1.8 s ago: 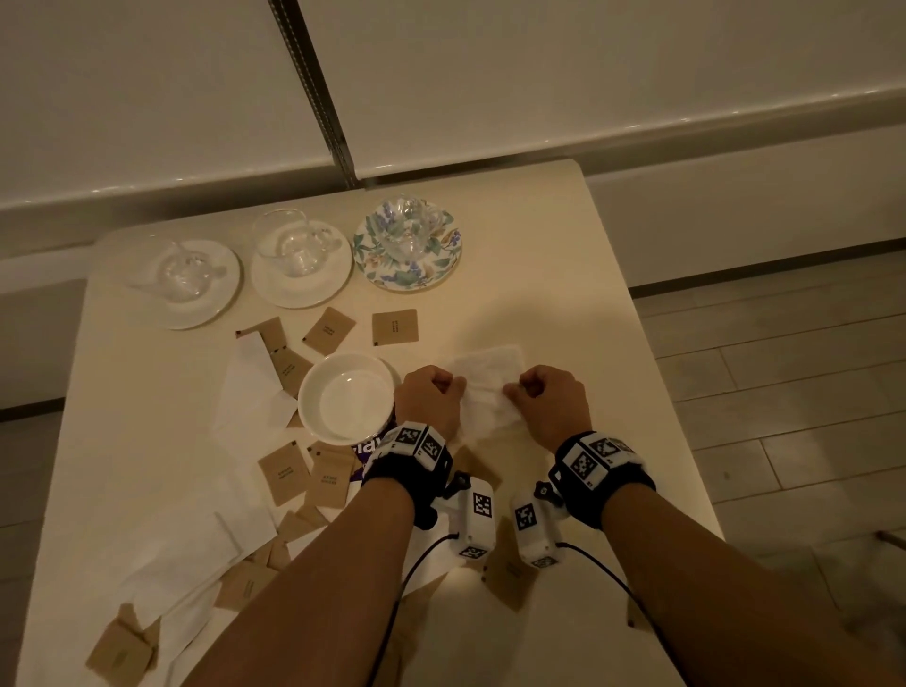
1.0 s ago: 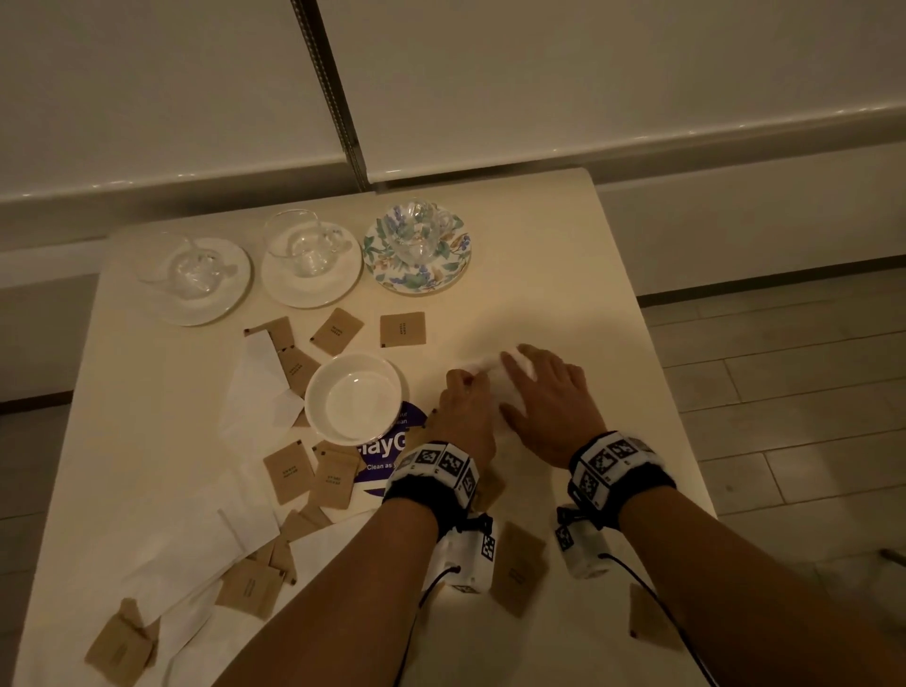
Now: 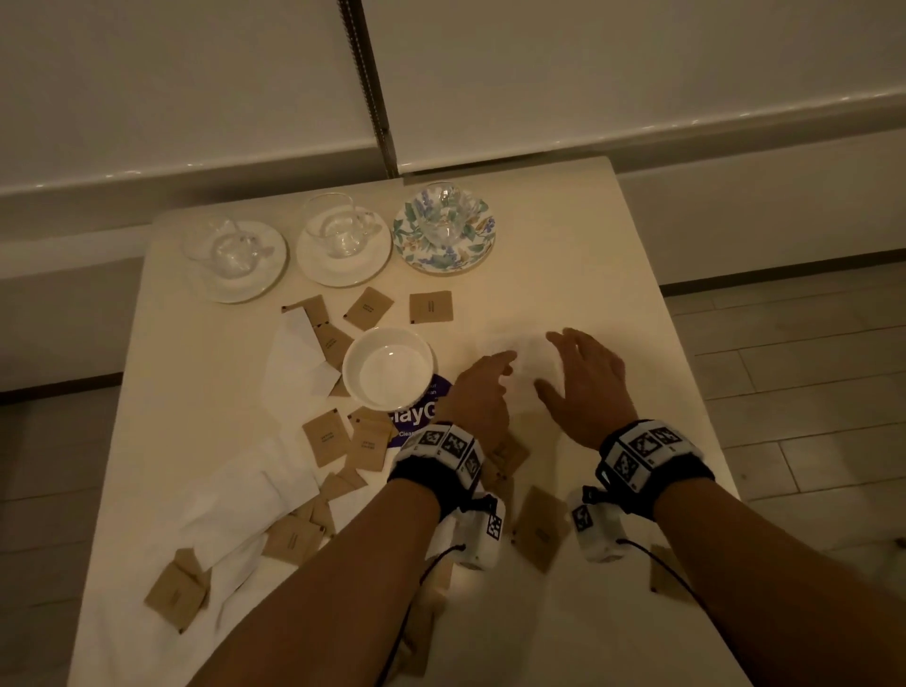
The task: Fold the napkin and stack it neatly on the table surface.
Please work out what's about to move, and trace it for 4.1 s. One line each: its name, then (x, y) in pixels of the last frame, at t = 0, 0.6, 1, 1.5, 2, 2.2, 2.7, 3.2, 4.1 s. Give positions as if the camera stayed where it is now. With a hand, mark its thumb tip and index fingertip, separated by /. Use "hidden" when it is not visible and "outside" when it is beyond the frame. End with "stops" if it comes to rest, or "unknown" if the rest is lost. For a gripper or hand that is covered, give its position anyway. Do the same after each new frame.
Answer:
white paper napkin: (362, 504) (436, 502) (412, 448) (393, 405) (391, 393) (390, 442) (367, 432) (364, 441) (388, 455)
left hand: (494, 397)/(513, 355) (420, 488)/(422, 456) (405, 436)/(396, 442) (365, 421)/(363, 390) (360, 419)/(359, 394) (349, 421)/(358, 397) (324, 366)/(345, 351) (348, 394)/(345, 372) (368, 428)/(365, 421)
right hand: (538, 378)/(551, 334) (455, 494)/(463, 469) (445, 445)/(470, 435) (424, 419)/(430, 425) (428, 432)/(425, 416) (439, 422)/(426, 418) (427, 380)/(404, 395) (416, 384)/(410, 364) (409, 412)/(408, 414)

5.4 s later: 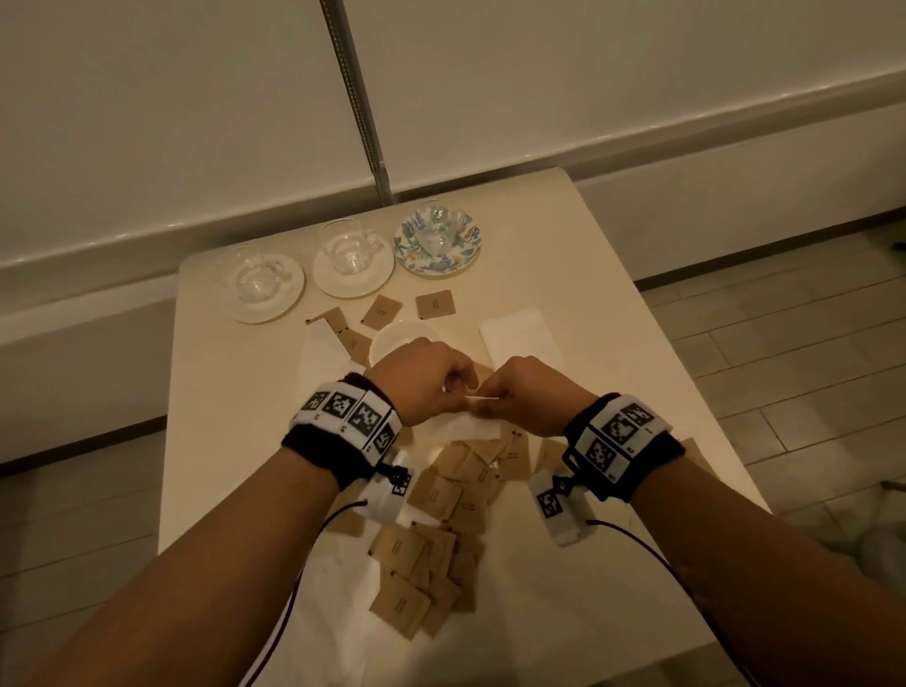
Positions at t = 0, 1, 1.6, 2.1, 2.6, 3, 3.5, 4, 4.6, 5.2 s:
white paper napkin: (470, 411) (521, 334) (519, 331) stops
white paper napkin: (323, 357) (323, 357) (323, 357) (323, 357) (323, 357) (326, 348) (327, 365) (376, 376) (425, 385) (462, 414)
left hand: (473, 402)/(474, 389) (496, 333)/(495, 340) (497, 345)/(472, 333) (506, 353)/(478, 329) (517, 343)/(498, 319) (350, 356)/(324, 346) (326, 392)/(322, 380) (369, 390)/(357, 380) (399, 381)/(402, 364) (430, 418)/(420, 381)
right hand: (468, 405)/(482, 423) (534, 332)/(545, 326) (539, 328)/(548, 320) (536, 327)/(548, 304) (520, 346)/(517, 315) (438, 376)/(429, 364) (405, 387)/(396, 376) (358, 384)/(371, 389) (443, 384)/(446, 371) (490, 391)/(486, 383)

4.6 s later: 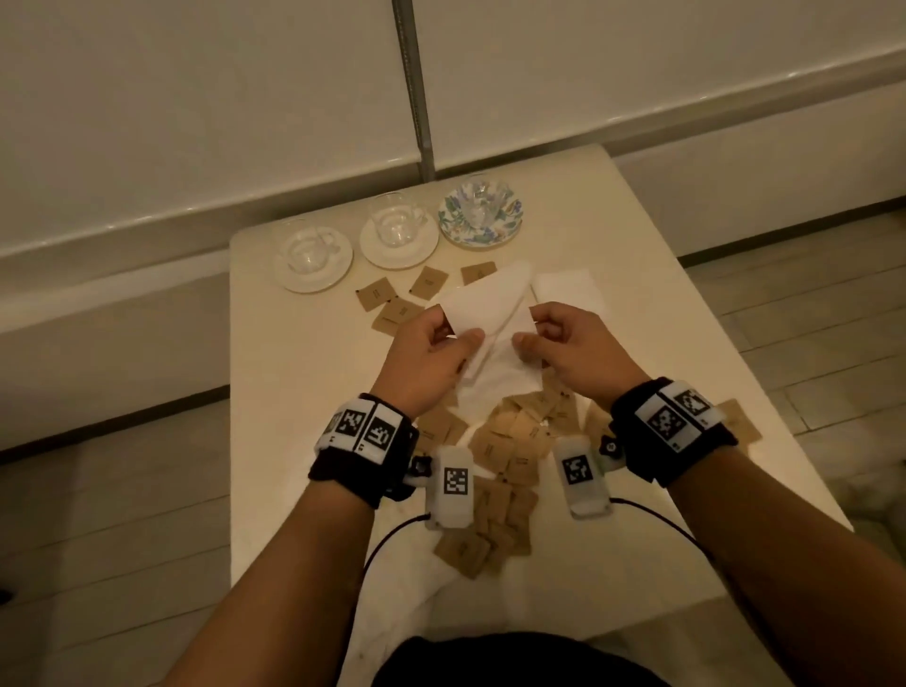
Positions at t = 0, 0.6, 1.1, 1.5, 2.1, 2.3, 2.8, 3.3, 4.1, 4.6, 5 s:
white paper napkin: (494, 337) (531, 364) (548, 338) (542, 328) (552, 349) (545, 358) (522, 362) (526, 363) (575, 294) stops
left hand: (475, 330)/(480, 313) (505, 364)/(494, 330) (494, 352)/(512, 339) (477, 329)/(493, 319) (519, 319)/(515, 288) (539, 323)/(537, 326) (505, 335)/(508, 347) (504, 341)/(514, 351) (551, 292)/(548, 309) (549, 295)/(540, 303) (552, 301)/(542, 288)
right hand: (514, 335)/(515, 324) (562, 339)/(556, 333) (573, 344)/(566, 332) (582, 316)/(565, 317) (560, 328)/(555, 304) (554, 334)/(547, 290) (540, 357)/(538, 341) (533, 355)/(532, 346) (597, 292)/(601, 284) (586, 290)/(589, 285) (590, 288)/(597, 264)

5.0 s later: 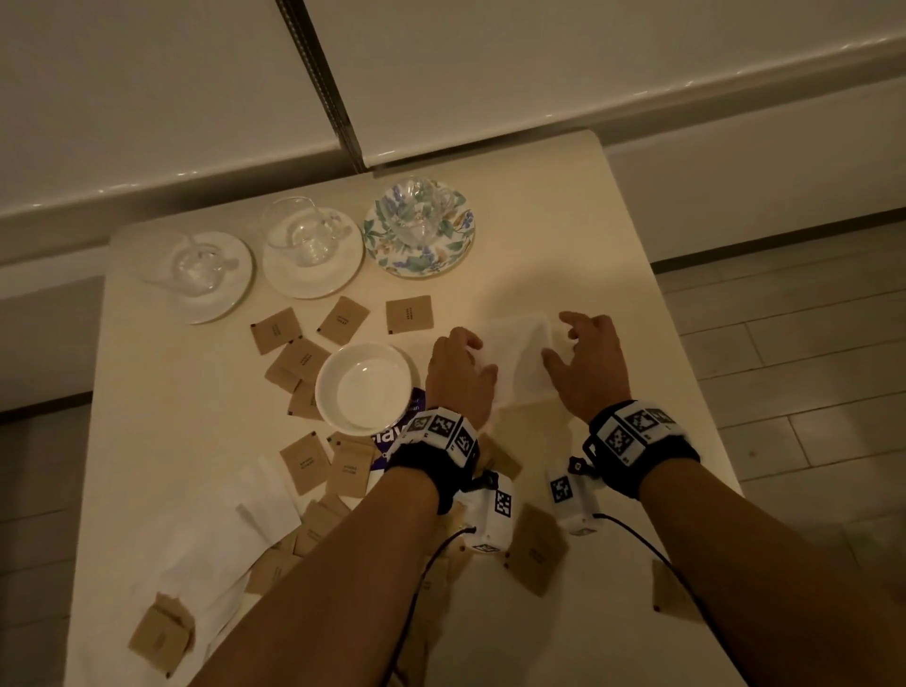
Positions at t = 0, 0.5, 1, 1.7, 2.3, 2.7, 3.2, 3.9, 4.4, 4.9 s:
white paper napkin: (231, 535) (231, 535) (240, 539) (255, 545) (374, 530) (345, 487) (327, 434) (327, 478) (337, 484) (343, 497)
white paper napkin: hidden hidden hidden outside (383, 589) (426, 560) stops
left hand: (492, 366)/(480, 347) (497, 387)/(493, 336) (299, 481)/(287, 449) (249, 522)/(252, 508) (345, 517)/(326, 516) (335, 477)/(326, 455) (313, 455)/(309, 429) (300, 467)/(289, 447) (312, 475)/(311, 465) (316, 497)/(315, 444)
right hand: (544, 350)/(560, 315) (545, 371)/(563, 321) (382, 466)/(373, 450) (265, 548)/(281, 490) (396, 490)/(390, 499) (382, 457)/(361, 468) (375, 445)/(376, 456) (378, 461)/(372, 444) (355, 483)/(360, 431) (379, 492)/(397, 513)

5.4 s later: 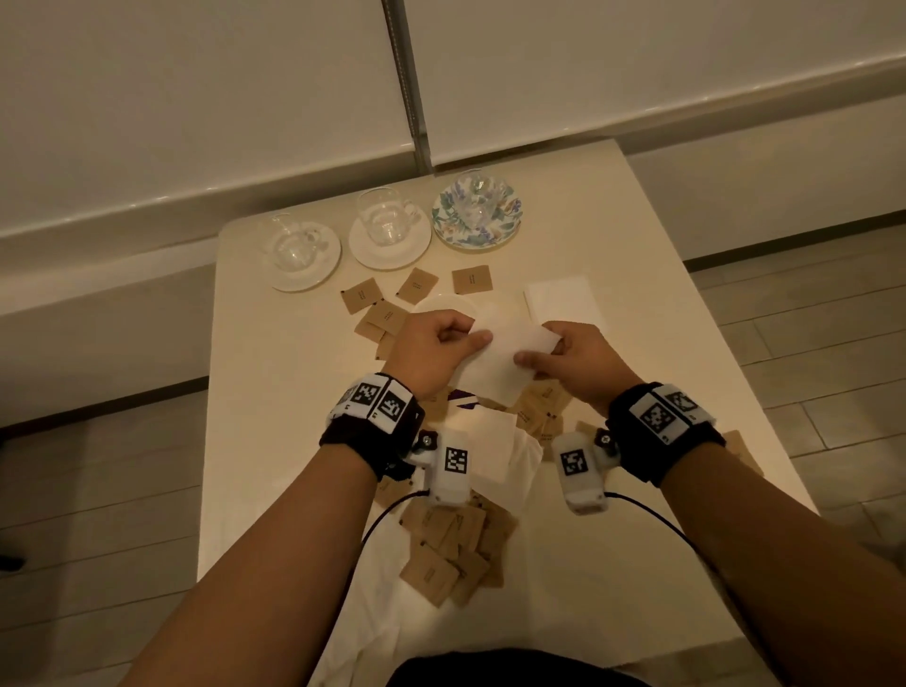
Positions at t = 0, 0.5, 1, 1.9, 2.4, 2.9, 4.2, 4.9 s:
white paper napkin: (504, 357) (572, 311) (564, 304) stops
white paper napkin: (497, 456) (497, 456) (497, 456) (497, 456) (497, 456) (492, 459) (458, 380) (451, 367)
left hand: (487, 333)/(478, 334) (537, 303)/(538, 311) (533, 296)/(533, 302) (545, 333)/(541, 303) (513, 411)/(512, 390) (463, 439)/(457, 412) (445, 364)/(450, 373) (424, 364)/(429, 350)
right hand: (515, 355)/(520, 349) (589, 311)/(601, 302) (580, 298)/(592, 290) (575, 333)/(573, 296) (530, 405)/(521, 399) (495, 428)/(500, 403) (474, 356)/(499, 321) (480, 370)/(482, 365)

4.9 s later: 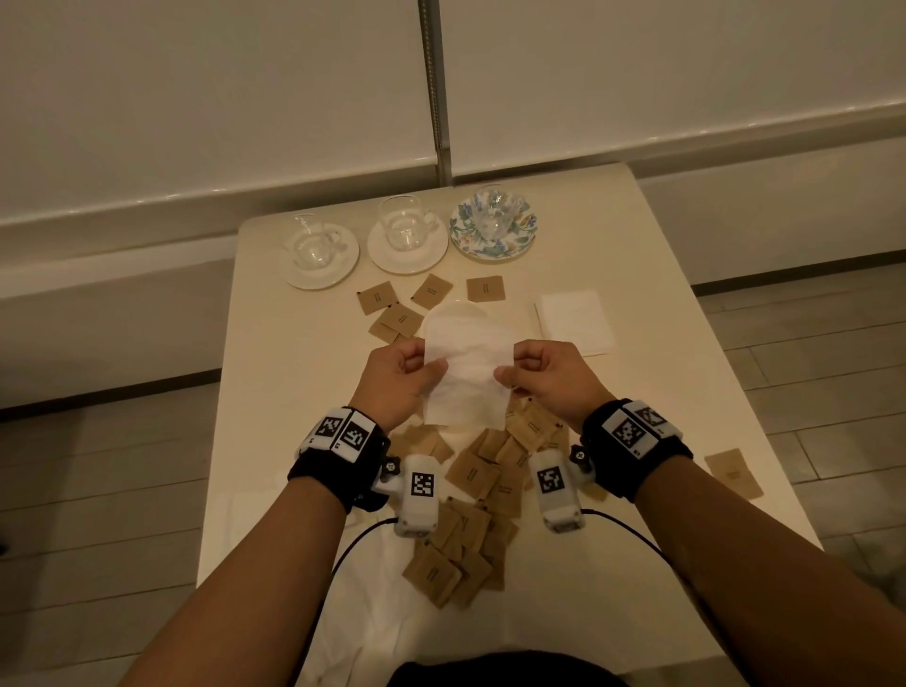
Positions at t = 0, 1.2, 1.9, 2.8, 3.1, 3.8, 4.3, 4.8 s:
white paper napkin: (469, 368) (472, 370) (471, 371) (529, 341) (578, 315) (575, 325) (569, 325) (566, 316)
left hand: (441, 365)/(447, 352) (449, 354)/(451, 339) (438, 340)/(442, 343) (511, 358)/(507, 315) (565, 339)/(551, 296) (565, 353)/(548, 310) (552, 341)/(537, 310) (561, 353)/(553, 308)
right hand: (495, 374)/(498, 369) (487, 345)/(486, 332) (479, 376)/(481, 358) (553, 347)/(567, 342) (597, 329)/(597, 309) (598, 341)/(594, 319) (592, 331)/(591, 311) (570, 342)/(561, 306)

